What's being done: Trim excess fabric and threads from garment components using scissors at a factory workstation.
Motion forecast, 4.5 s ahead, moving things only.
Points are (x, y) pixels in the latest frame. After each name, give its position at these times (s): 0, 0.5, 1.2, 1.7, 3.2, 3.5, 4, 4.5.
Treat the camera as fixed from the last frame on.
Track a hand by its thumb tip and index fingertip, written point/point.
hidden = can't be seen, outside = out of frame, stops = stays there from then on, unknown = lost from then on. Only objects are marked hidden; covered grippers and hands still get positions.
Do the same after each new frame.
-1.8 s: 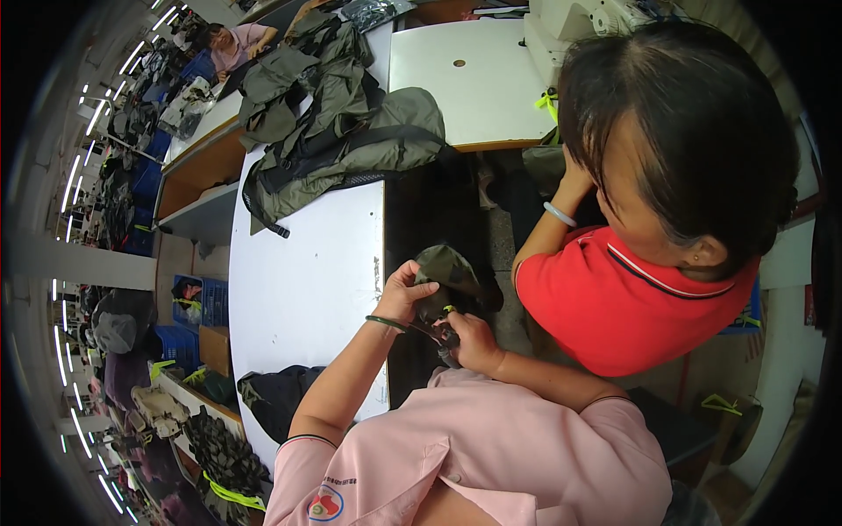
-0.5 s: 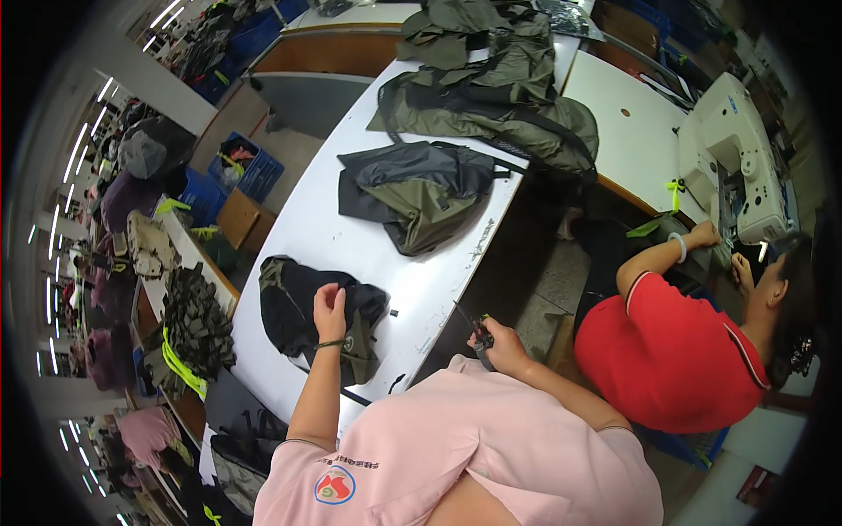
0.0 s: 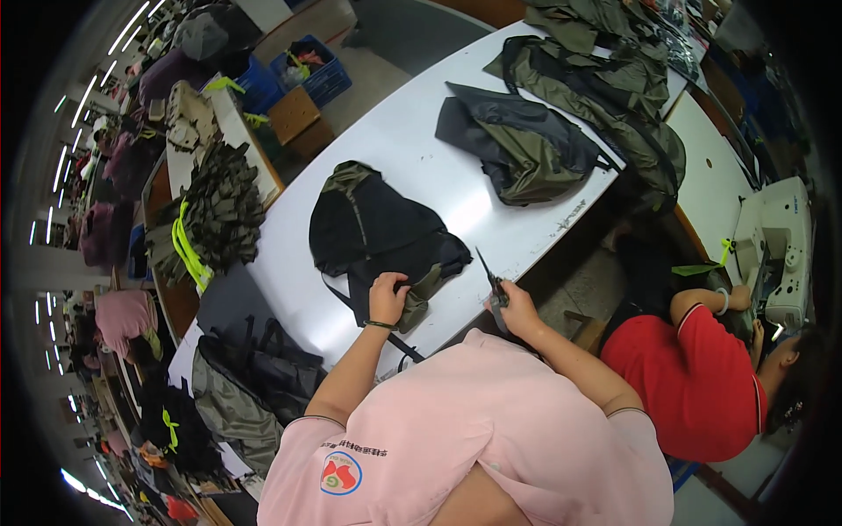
scissors with dark handles: (496, 289) (431, 255) (432, 300) (423, 271) (504, 220) (497, 221) (485, 243) (506, 250)
olive and black bag piece: (379, 243) (364, 278) (346, 319) (349, 317) (407, 265) (404, 268) (396, 274) (405, 264)
left hand: (407, 288)/(404, 281) (358, 292)/(363, 289) (280, 348)/(288, 349) (296, 348)/(289, 333) (424, 240)/(419, 232) (426, 247)/(421, 238) (365, 252)/(364, 241) (380, 225)/(380, 222)
right hand: (487, 304)/(498, 296) (414, 270)/(426, 259) (418, 316)/(431, 306) (407, 275)/(411, 265) (492, 232)/(500, 219) (484, 231)/(492, 215) (474, 256)/(482, 243) (493, 265)/(502, 255)

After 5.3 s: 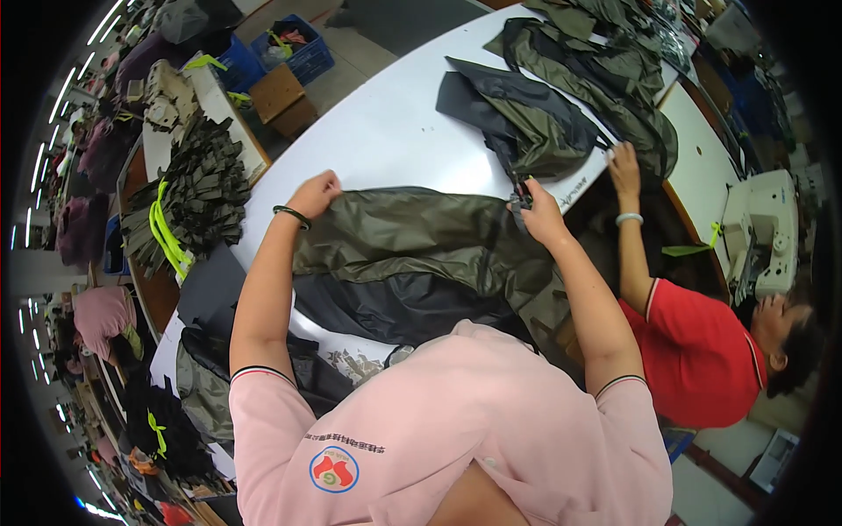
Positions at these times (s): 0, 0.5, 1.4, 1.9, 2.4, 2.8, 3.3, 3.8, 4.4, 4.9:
scissors with dark handles: (520, 195) (506, 289) (502, 295) (512, 272) (503, 274) (524, 282) (528, 296) (524, 292) (498, 280) (510, 291)
olive and black bag piece: (414, 260) (415, 249) (431, 248) (427, 245) (428, 247) (426, 243) (421, 252) (419, 253) (397, 260) (397, 273)
left hand: (338, 192)/(334, 190) (474, 288)/(484, 274) (485, 289)/(483, 283) (489, 266)/(487, 266) (487, 282)/(485, 274) (485, 279)/(483, 273) (481, 282)/(481, 275) (483, 284)/(483, 277) (476, 288)/(475, 279) (353, 306)/(347, 291)
right hand: (513, 209)/(522, 193) (510, 301)/(511, 285) (512, 307)/(512, 291) (509, 278)/(518, 266) (509, 284)/(511, 266) (522, 296)/(540, 278) (529, 315)/(548, 293) (525, 312)/(542, 291) (493, 297)/(502, 279) (498, 296)/(506, 282)

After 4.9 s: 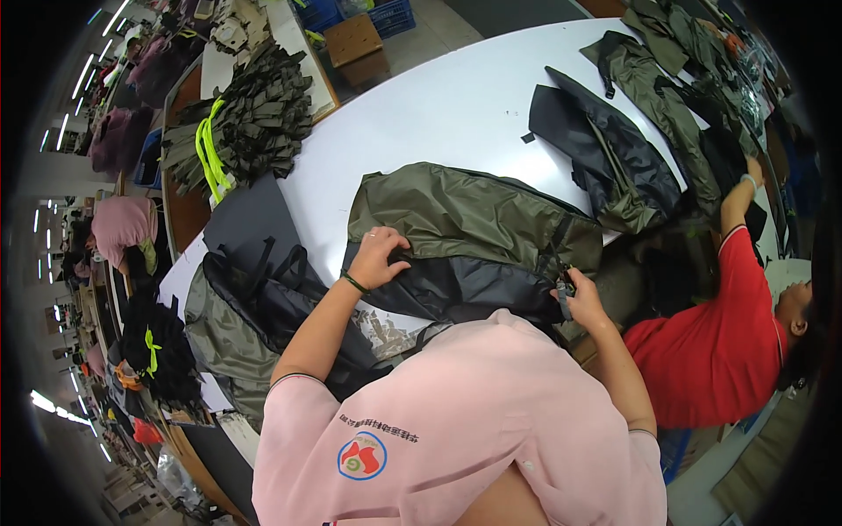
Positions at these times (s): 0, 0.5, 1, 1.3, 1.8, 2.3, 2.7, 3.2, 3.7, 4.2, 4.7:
scissors with dark handles: (563, 291) (570, 282) (509, 270) (510, 271) (549, 262) (527, 224) (493, 238) stops
olive and dark grey bag piece: (605, 155) (605, 155) (605, 155) (605, 155) (605, 155) (605, 155) (605, 155) (588, 145) (265, 299) (266, 272) (279, 261)
olive and black bag piece: (463, 243) (467, 247) (468, 257) (471, 254) (494, 255) (180, 325) (233, 366) (233, 360) (249, 379) (280, 419) (238, 326)
left hand: (408, 266)/(406, 249) (419, 260)/(419, 254) (451, 273)/(452, 267) (454, 275)/(454, 268) (432, 257)/(430, 250) (119, 400)/(115, 399) (245, 380)/(213, 386) (246, 384)/(223, 378) (243, 397)/(236, 404) (246, 385)/(252, 382) (255, 376)/(251, 373)
right hand: (554, 293)/(565, 281) (564, 291)/(570, 275) (512, 302)/(529, 268) (522, 300)/(532, 273) (553, 266)/(570, 252) (533, 249)/(545, 232) (530, 217)/(536, 190) (557, 168)/(558, 152) (262, 362)/(250, 325) (250, 377)/(251, 368) (260, 347)/(261, 317)

